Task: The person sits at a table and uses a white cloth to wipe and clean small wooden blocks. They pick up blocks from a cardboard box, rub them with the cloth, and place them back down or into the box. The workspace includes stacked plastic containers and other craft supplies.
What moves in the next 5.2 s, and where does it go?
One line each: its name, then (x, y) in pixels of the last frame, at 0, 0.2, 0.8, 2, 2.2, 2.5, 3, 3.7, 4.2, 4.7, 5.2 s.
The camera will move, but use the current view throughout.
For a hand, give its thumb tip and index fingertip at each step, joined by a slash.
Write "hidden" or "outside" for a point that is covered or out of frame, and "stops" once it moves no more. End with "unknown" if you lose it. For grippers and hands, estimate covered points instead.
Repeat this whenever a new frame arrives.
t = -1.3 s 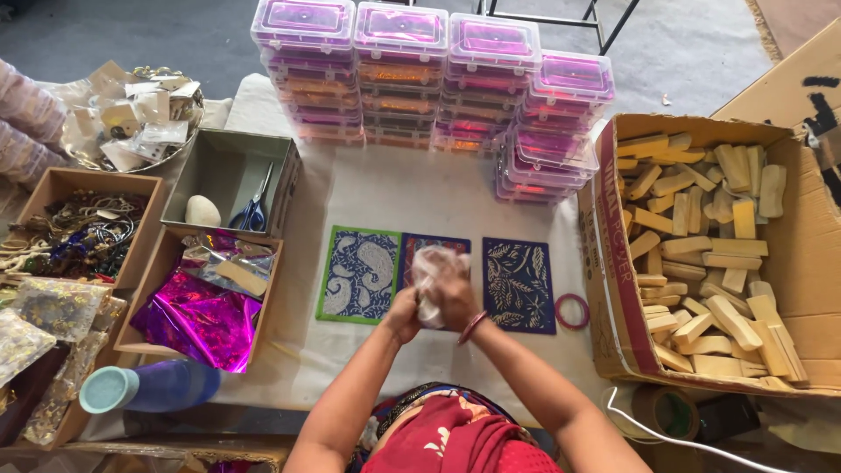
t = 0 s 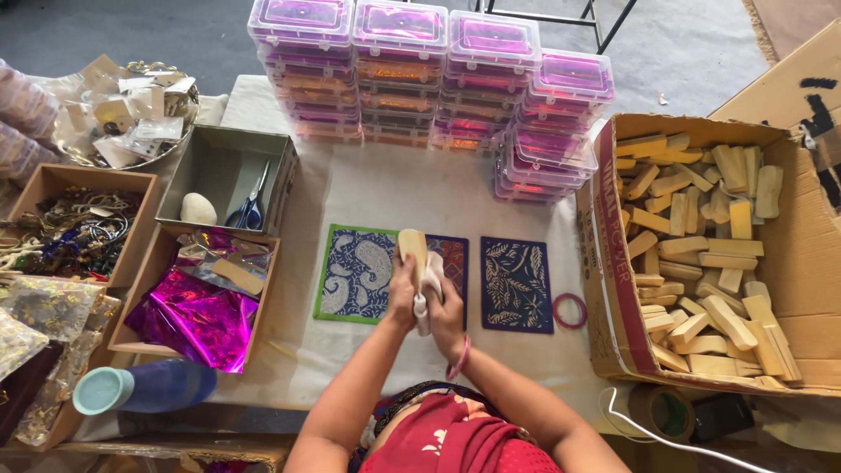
white cloth: (428, 289) (438, 269) (452, 273) (442, 261) (425, 245) (425, 276) (402, 304) (425, 269) (418, 282) (422, 260) (443, 278)
small wooden block: (414, 258) (418, 258) (431, 272) (427, 279) (425, 274) (422, 266) (417, 254) (427, 252) (435, 250) (436, 279) (437, 307)
left hand: (407, 255)/(406, 237) (411, 255)/(422, 245) (421, 266)/(422, 255) (433, 269)/(442, 259) (415, 260)/(430, 255) (418, 259)/(439, 261) (403, 256)/(428, 251) (409, 259)/(423, 250) (396, 252)/(438, 252) (411, 263)/(418, 251) (448, 284)/(454, 282)
right hand: (431, 285)/(432, 269) (436, 285)/(438, 262) (452, 262)/(450, 253) (446, 232)/(445, 219) (413, 264)/(413, 244) (418, 259)/(418, 238) (416, 275)/(429, 250) (418, 259)/(419, 237) (414, 288)/(418, 282) (416, 284)/(426, 255) (450, 241)/(456, 261)

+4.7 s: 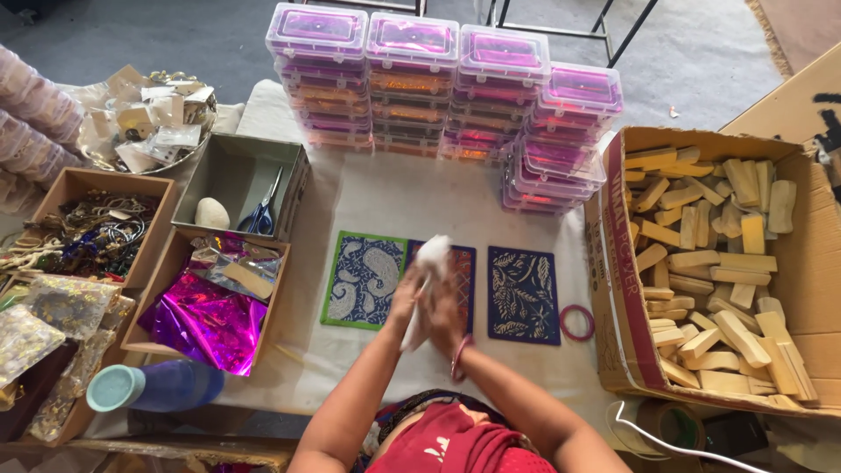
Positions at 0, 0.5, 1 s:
white cloth: (428, 267) (450, 285) (420, 259)
small wooden block: (443, 286) (443, 314) hidden
left hand: (418, 269)/(425, 258) (454, 291)/(460, 289) (411, 265)/(434, 261)
right hand: (422, 290)/(433, 262) (456, 248)/(462, 268) (410, 299)/(412, 275)

